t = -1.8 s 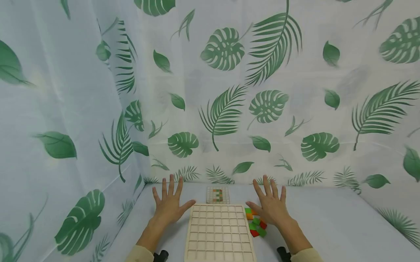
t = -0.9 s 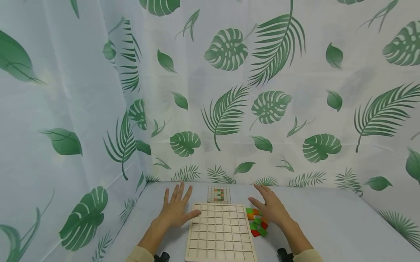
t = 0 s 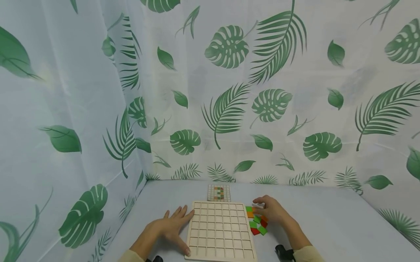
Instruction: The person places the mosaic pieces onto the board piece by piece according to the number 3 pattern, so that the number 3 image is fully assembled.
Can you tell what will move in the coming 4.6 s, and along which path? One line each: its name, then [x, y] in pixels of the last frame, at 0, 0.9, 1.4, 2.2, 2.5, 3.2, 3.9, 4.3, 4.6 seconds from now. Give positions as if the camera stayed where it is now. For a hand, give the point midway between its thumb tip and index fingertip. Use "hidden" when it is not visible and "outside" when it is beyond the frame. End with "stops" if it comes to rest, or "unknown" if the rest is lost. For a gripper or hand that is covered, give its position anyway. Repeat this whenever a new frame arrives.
orange square mosaic tile: [256, 210] [256, 209] [255, 199] [239, 194] [231, 191] [213, 195] [212, 209] stops
right hand: [260, 206] [261, 209] [260, 198] [244, 194] [236, 192] [219, 196] [217, 210] stops

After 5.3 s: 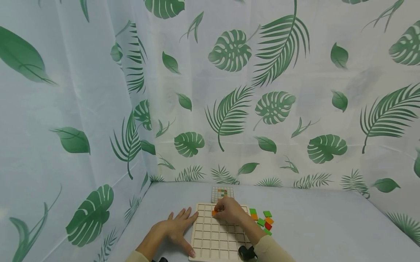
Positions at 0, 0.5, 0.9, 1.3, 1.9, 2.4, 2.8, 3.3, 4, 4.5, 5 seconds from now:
green square mosaic tile: [253, 211] [253, 211] [253, 211] [253, 211] [253, 211] [253, 211] [253, 211] [252, 210] [249, 199] [241, 197] [238, 198]
right hand: [221, 213] [226, 203] [240, 197] [248, 199] [256, 202] [258, 208] [258, 210] [258, 210] [254, 198] [245, 197] [242, 199]

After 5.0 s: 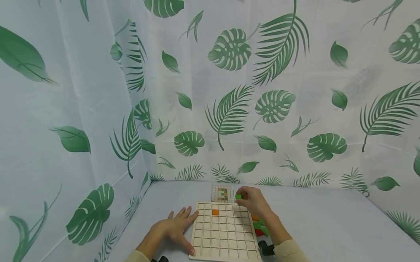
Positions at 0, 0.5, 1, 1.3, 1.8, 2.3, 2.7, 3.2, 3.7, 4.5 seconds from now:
green square mosaic tile: [238, 196] [232, 198] [227, 201] [225, 204] [223, 209] [223, 211] stops
right hand: [242, 198] [237, 198] [232, 202] [231, 205] [229, 210] [228, 212] [227, 213] [227, 214] [227, 213] [236, 204]

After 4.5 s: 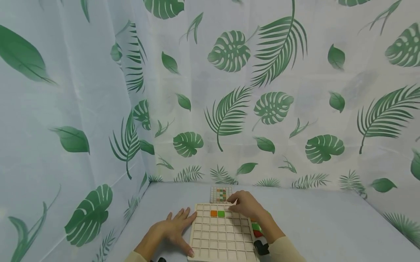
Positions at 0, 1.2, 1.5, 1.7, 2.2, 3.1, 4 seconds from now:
right hand: [235, 205] [260, 208] [265, 211] [269, 215] [274, 222] [275, 226] [275, 226]

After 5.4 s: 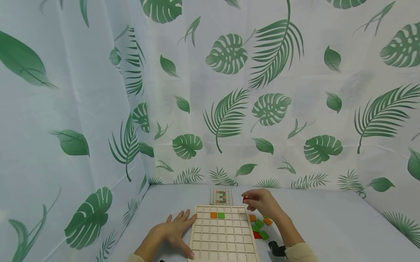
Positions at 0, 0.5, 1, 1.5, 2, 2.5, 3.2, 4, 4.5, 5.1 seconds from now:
red quarter-circle mosaic tile: [245, 199] [237, 201] [230, 202] [228, 208] [228, 214] stops
right hand: [250, 199] [241, 200] [236, 200] [234, 205] [233, 210] [233, 212] [232, 214] [233, 218] [238, 204] [253, 201]

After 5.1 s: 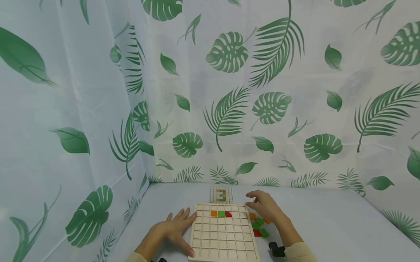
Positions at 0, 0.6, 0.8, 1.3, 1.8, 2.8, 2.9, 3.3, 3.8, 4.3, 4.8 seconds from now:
green square mosaic tile: hidden hidden hidden hidden [261, 211] [258, 211] [256, 211] [251, 206] [244, 204] [237, 206] [233, 209]
right hand: [253, 200] [259, 202] [263, 203] [270, 209] [268, 211] [264, 210] [263, 208] [257, 203] [250, 201] [243, 203] [239, 205]

